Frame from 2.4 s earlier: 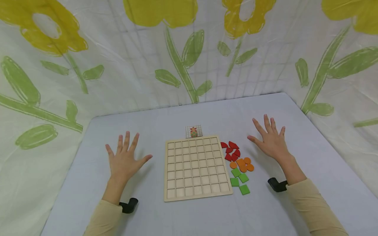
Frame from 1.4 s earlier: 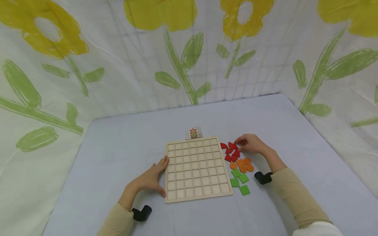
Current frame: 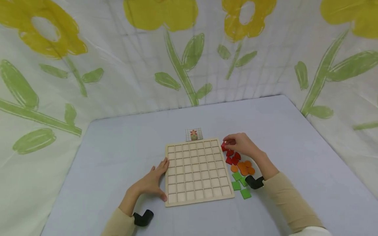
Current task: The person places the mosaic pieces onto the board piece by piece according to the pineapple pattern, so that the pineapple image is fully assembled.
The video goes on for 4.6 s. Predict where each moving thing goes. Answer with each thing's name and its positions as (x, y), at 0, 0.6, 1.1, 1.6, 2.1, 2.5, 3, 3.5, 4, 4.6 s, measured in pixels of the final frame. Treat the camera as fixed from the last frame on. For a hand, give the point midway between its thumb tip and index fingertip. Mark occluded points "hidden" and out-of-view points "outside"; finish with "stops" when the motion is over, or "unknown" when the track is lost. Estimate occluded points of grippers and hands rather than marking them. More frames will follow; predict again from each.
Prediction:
red triangle tile: (224, 144) (206, 149) (198, 152) (193, 153) stops
right hand: (222, 144) (204, 149) (195, 152) (191, 152) (192, 154) (192, 154) (217, 144) (231, 146) stops

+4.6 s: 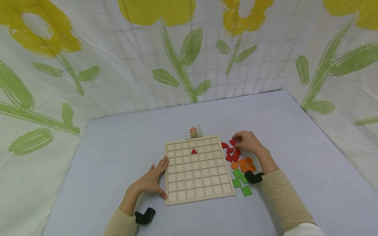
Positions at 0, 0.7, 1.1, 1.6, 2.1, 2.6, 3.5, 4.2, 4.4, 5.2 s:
red quarter-circle tile: (233, 142) (228, 144) (215, 148) (204, 151) (194, 155) (188, 158) stops
right hand: (230, 143) (226, 144) (213, 149) (202, 153) (191, 156) (185, 159) (184, 160) (187, 157) (192, 156) (233, 153)

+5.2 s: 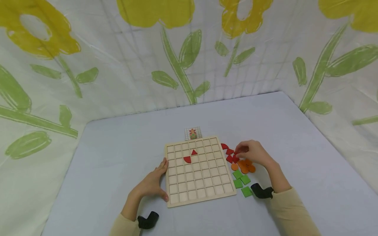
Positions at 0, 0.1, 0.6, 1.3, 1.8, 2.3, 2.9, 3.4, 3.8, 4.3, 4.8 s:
orange square tile: (242, 164) (242, 164) (242, 164) (242, 160) (232, 156) (223, 156) (210, 158) (199, 158) (196, 158) stops
right hand: (233, 154) (236, 156) (241, 163) (240, 161) (231, 158) (221, 159) (207, 161) (197, 160) (194, 159) stops

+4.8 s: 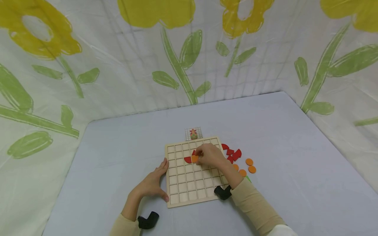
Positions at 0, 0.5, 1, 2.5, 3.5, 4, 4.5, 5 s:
red quarter-circle tile: (225, 147) (225, 147) (225, 147) (226, 145) (218, 145) (207, 154) (202, 157) (202, 157)
right hand: (193, 160) (192, 159) (194, 158) (223, 145) (218, 142) (205, 151) (201, 154) (201, 155)

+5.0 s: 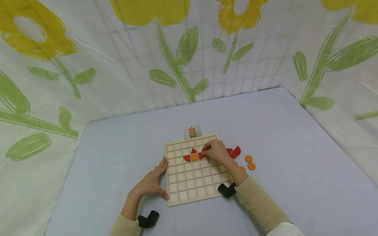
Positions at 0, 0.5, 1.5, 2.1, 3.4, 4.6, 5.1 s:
red quarter-circle tile: (237, 150) (237, 150) (238, 150) (239, 149) (227, 148) (191, 164) (188, 166)
right hand: (199, 153) (208, 149) (236, 150) (236, 151) (226, 148) (188, 166) (185, 168)

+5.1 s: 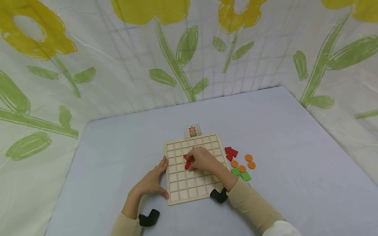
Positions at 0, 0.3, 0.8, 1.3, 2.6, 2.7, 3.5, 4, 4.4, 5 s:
orange round tile: (249, 157) (249, 157) (249, 157) (249, 157) (248, 157) (248, 157) (233, 152) (211, 160) (199, 164) (198, 164)
right hand: (185, 167) (185, 167) (186, 167) (194, 161) (245, 158) (245, 158) (229, 153) (205, 162) (194, 165) (194, 165)

